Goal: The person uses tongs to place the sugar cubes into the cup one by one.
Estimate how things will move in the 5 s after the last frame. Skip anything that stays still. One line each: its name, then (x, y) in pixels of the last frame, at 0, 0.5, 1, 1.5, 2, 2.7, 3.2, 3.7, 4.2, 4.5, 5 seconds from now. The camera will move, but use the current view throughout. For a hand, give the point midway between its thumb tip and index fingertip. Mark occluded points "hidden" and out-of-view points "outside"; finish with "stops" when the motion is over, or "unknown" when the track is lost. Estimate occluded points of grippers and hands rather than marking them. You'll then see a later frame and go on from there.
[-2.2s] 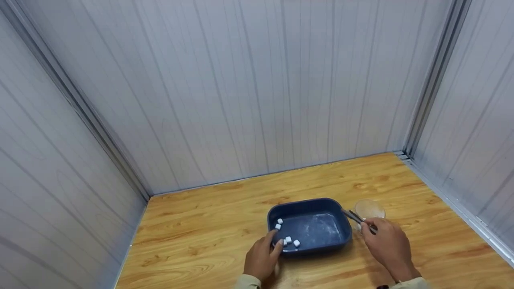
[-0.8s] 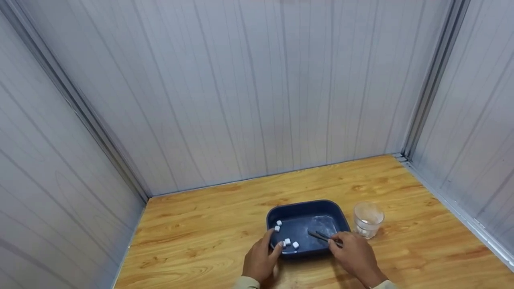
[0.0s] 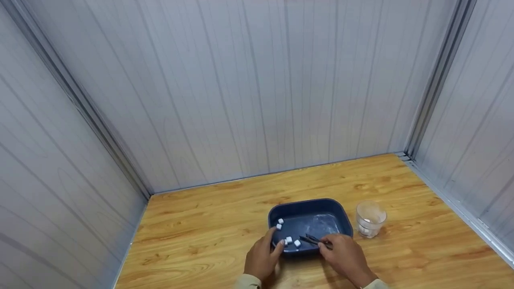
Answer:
metal tongs: (316, 242) (310, 243) (307, 242) (307, 243) (308, 242) (312, 237) (317, 235) (323, 233) (330, 232) (335, 229) (342, 226)
white sugar cube: (297, 242) (297, 242) (297, 241) (298, 241) (299, 239) (301, 233) (306, 229) (312, 227) (318, 225) (322, 223) (330, 218)
right hand: (316, 242) (309, 243) (306, 243) (306, 245) (307, 242) (312, 237) (317, 235) (325, 233) (332, 232) (336, 230) (345, 227)

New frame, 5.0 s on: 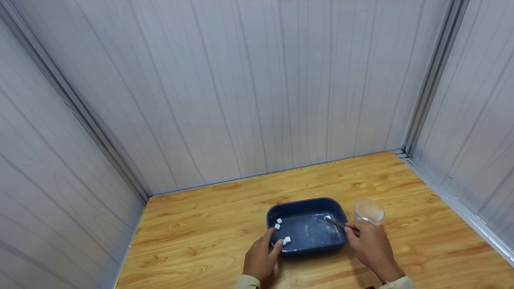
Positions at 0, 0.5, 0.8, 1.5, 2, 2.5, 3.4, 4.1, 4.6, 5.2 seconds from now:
metal tongs: (341, 225) (348, 222) (352, 220) (366, 216) (372, 216) (375, 218) (370, 215) (370, 215) (370, 216) (361, 216)
white sugar cube: (328, 218) (334, 214) (337, 212) (352, 206) (358, 205) (361, 209) (362, 212) stops
right hand: (343, 226) (349, 222) (352, 221) (368, 218) (376, 217) (376, 218) (374, 220) (372, 216) (372, 217) (365, 217)

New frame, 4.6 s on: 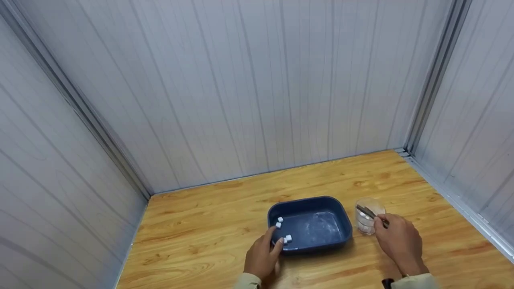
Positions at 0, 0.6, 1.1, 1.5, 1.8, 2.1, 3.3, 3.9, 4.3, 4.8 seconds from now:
metal tongs: (371, 214) (363, 215) (346, 220) (334, 227) (329, 230) (323, 235) (303, 241) stops
right hand: (374, 216) (366, 216) (349, 221) (337, 227) (331, 231) (324, 235) (304, 241) (300, 240) stops

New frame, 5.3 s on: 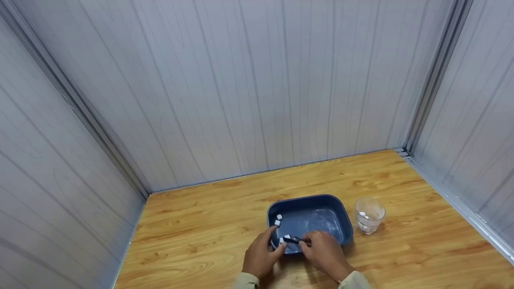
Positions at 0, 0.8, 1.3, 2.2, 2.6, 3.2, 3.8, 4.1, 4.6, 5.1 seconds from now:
metal tongs: (298, 240) (297, 241) (297, 242) (306, 239) (310, 238) (314, 236) (318, 235) (321, 234) (324, 233) (327, 232)
white sugar cube: (287, 237) (286, 238) (287, 239) (295, 234) (298, 234) (302, 230) (306, 229) (308, 227) (311, 226) (315, 224)
right hand: (298, 241) (298, 241) (297, 242) (307, 240) (311, 239) (316, 237) (320, 236) (322, 235) (326, 233) (330, 232)

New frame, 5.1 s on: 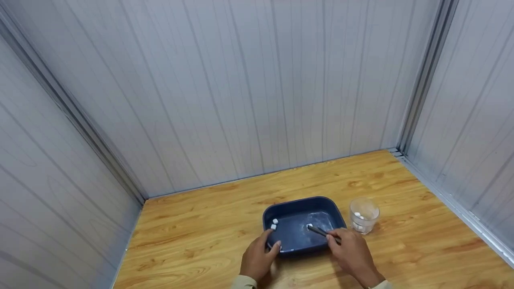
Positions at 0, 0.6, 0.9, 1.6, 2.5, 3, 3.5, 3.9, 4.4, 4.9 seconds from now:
metal tongs: (322, 233) (330, 230) (335, 228) (347, 222) (361, 217) (369, 216) (372, 219) (372, 219) (370, 215) (368, 214)
white sugar cube: (310, 226) (316, 223) (321, 220) (331, 214) (346, 207) (355, 206) (359, 210) stops
right hand: (325, 233) (332, 231) (337, 229) (348, 224) (364, 218) (371, 217) (375, 219) (374, 219) (373, 215) (371, 215)

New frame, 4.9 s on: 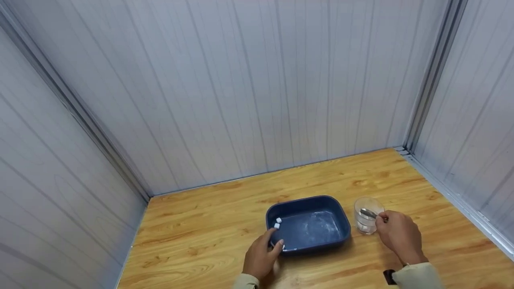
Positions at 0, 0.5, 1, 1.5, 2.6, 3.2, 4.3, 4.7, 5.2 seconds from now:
metal tongs: (373, 214) (373, 214) (370, 211) (362, 213) (330, 227) (316, 233) (302, 237) (298, 241) (296, 247)
right hand: (375, 215) (376, 215) (374, 211) (366, 214) (332, 228) (317, 234) (303, 237) (299, 240) (296, 246)

